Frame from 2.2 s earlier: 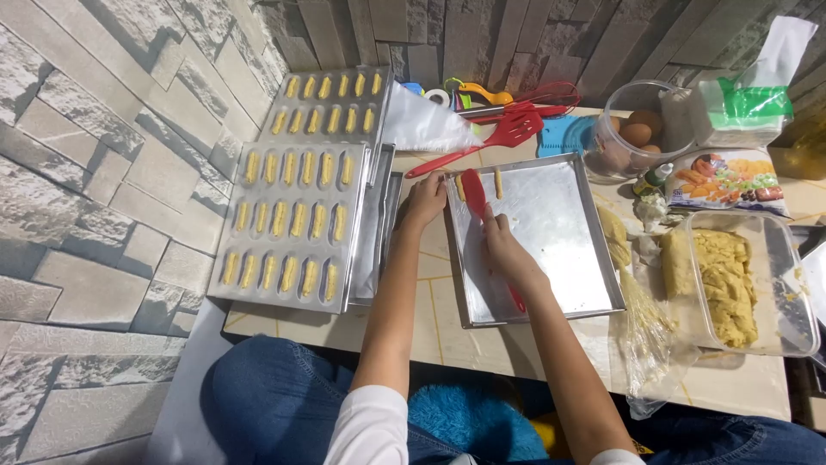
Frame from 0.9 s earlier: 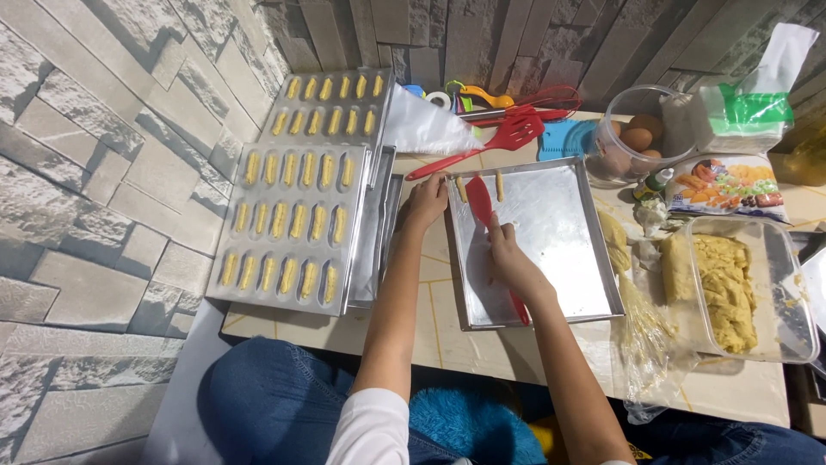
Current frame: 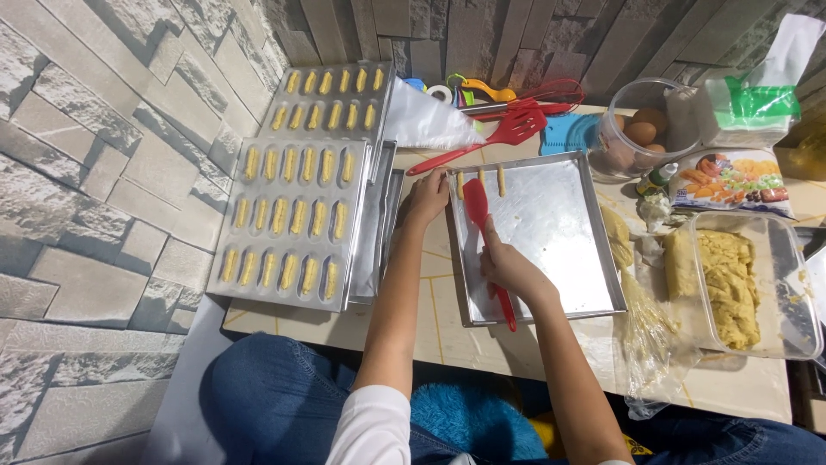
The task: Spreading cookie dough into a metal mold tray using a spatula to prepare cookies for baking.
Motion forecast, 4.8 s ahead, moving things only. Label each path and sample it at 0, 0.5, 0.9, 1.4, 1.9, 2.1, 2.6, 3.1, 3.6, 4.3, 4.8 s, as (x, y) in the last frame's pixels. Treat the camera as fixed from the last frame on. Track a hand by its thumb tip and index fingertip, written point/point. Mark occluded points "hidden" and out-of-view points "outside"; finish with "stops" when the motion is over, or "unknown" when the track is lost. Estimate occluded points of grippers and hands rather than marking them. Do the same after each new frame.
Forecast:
red silicone spatula: (489, 243) (484, 231) (485, 232) (486, 236) (508, 233) (506, 231) (502, 232) (510, 228) (504, 231) (498, 239) (502, 233)
right hand: (486, 266)/(489, 226) (480, 253)/(481, 213) (481, 255)/(483, 209) (482, 258)/(484, 216) (505, 253)/(507, 212) (504, 245)/(505, 206) (500, 245)/(498, 208) (505, 241)/(505, 202) (501, 241)/(498, 205) (495, 257)/(499, 224) (497, 248)/(505, 209)

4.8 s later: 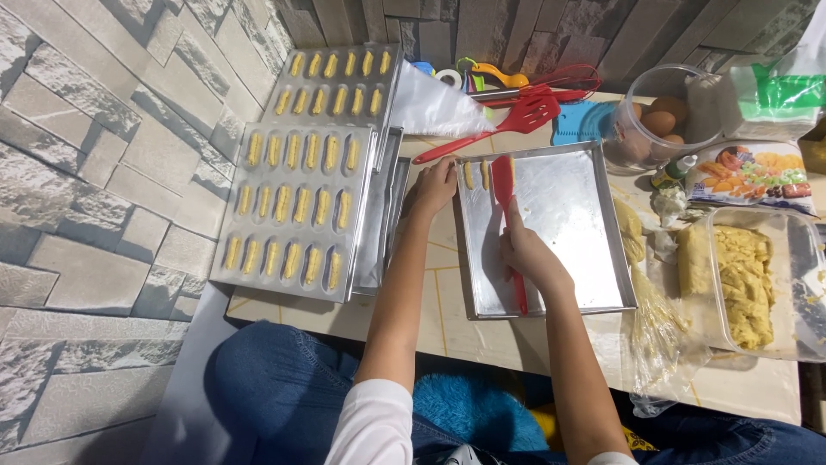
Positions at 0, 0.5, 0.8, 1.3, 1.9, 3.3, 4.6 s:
red silicone spatula: (510, 226) (509, 225) (525, 228) (543, 227) (533, 129) (551, 132) (532, 225)
right hand: (505, 241)/(514, 202) (504, 243)/(508, 206) (528, 250)/(519, 218) (551, 241)/(544, 226) (535, 145)/(525, 145) (543, 142)/(543, 134) (530, 242)/(528, 220)

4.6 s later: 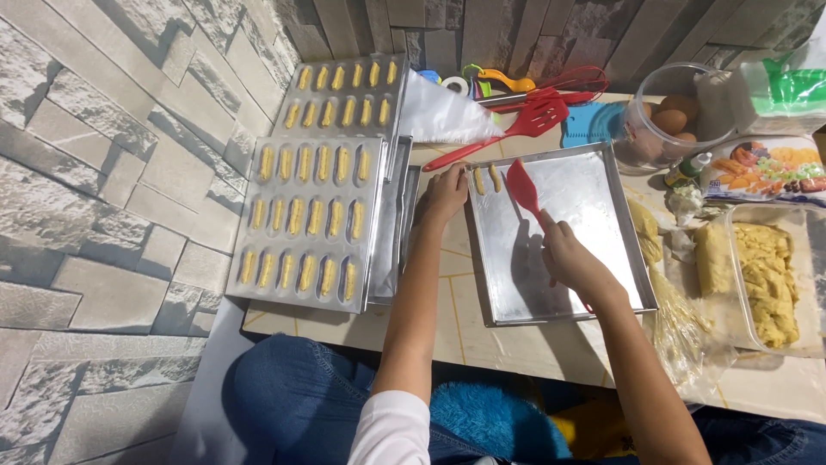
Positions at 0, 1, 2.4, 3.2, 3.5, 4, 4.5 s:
red silicone spatula: (547, 230) (531, 225) (559, 228) (545, 227) stops
right hand: (545, 248)/(543, 225) (528, 255)/(526, 209) (556, 230)/(555, 200) (544, 230)/(545, 205) (544, 232)/(544, 204) (540, 239)/(543, 208) (540, 238)/(541, 203)

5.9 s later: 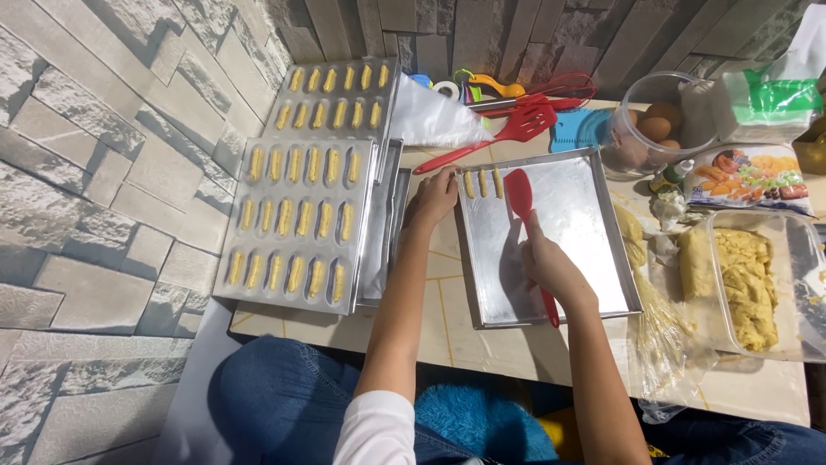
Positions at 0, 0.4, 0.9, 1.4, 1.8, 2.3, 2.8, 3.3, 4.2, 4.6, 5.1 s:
red silicone spatula: (533, 242) (527, 233) (531, 226) (571, 210) (573, 184) (572, 185) (569, 200) (574, 187) (590, 213) (616, 218) (804, 305)
right hand: (521, 255)/(527, 230) (520, 243)/(524, 218) (531, 244)/(528, 206) (569, 213)/(560, 202) (567, 185)/(559, 184) (569, 187)/(558, 185) (570, 203)/(556, 198) (567, 187)/(554, 178) (577, 212)/(566, 199) (605, 217)/(593, 203) outside/(818, 304)

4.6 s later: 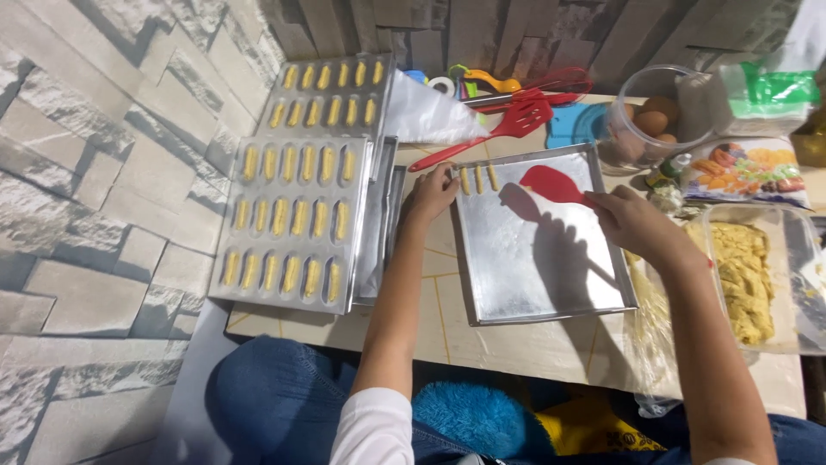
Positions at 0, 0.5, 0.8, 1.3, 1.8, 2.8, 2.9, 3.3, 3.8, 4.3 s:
red silicone spatula: (607, 209) (801, 292) (819, 288) (782, 302) (766, 287) stops
flat rectangular metal baking tray: (542, 232) (542, 232) (542, 232) (542, 232) (542, 232) (542, 232) (542, 232) (537, 254) (533, 256) (539, 242)
clear piping bag of yellow dough: (641, 278) (641, 278) (641, 278) (641, 278) (665, 274) (638, 245) (620, 250) (582, 267) (596, 243) (572, 199)
left hand: (457, 178)/(455, 170) (457, 180)/(453, 175) (455, 181)/(452, 172) (455, 181)/(453, 170) (451, 189)/(449, 174) (452, 179)/(453, 176) (454, 180)/(451, 177) (465, 183)/(451, 189) (459, 177)/(449, 193) (467, 188)/(460, 199)
right hand: (597, 209)/(585, 195) outside/(809, 290) (808, 302)/(797, 281) (756, 307)/(775, 274) (625, 245)/(628, 217) (620, 222)/(613, 203) (593, 225)/(584, 207) (533, 256)/(533, 226) (555, 232)/(565, 202) (532, 197)/(535, 160)

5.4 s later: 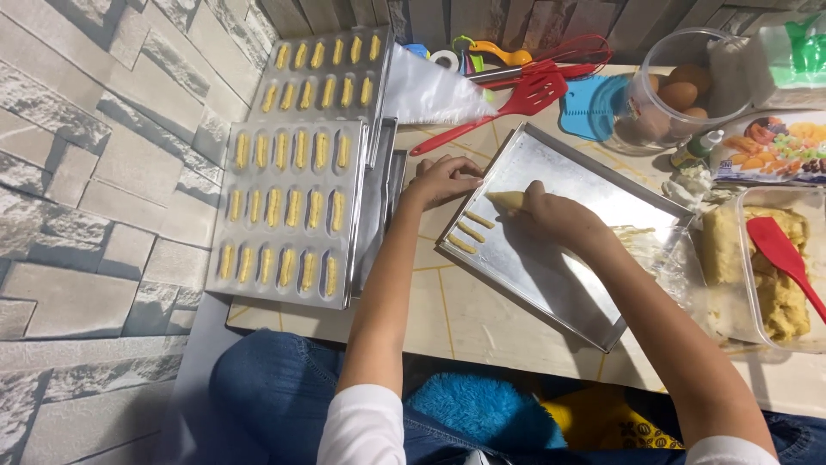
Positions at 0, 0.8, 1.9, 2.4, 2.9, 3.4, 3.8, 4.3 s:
right hand: (519, 216)/(530, 207) (528, 220)/(532, 211) (529, 217)/(535, 217) (530, 217)/(538, 219) (531, 219)/(538, 220) (535, 218)/(540, 221) (540, 222)/(544, 224) (543, 222)/(547, 223)

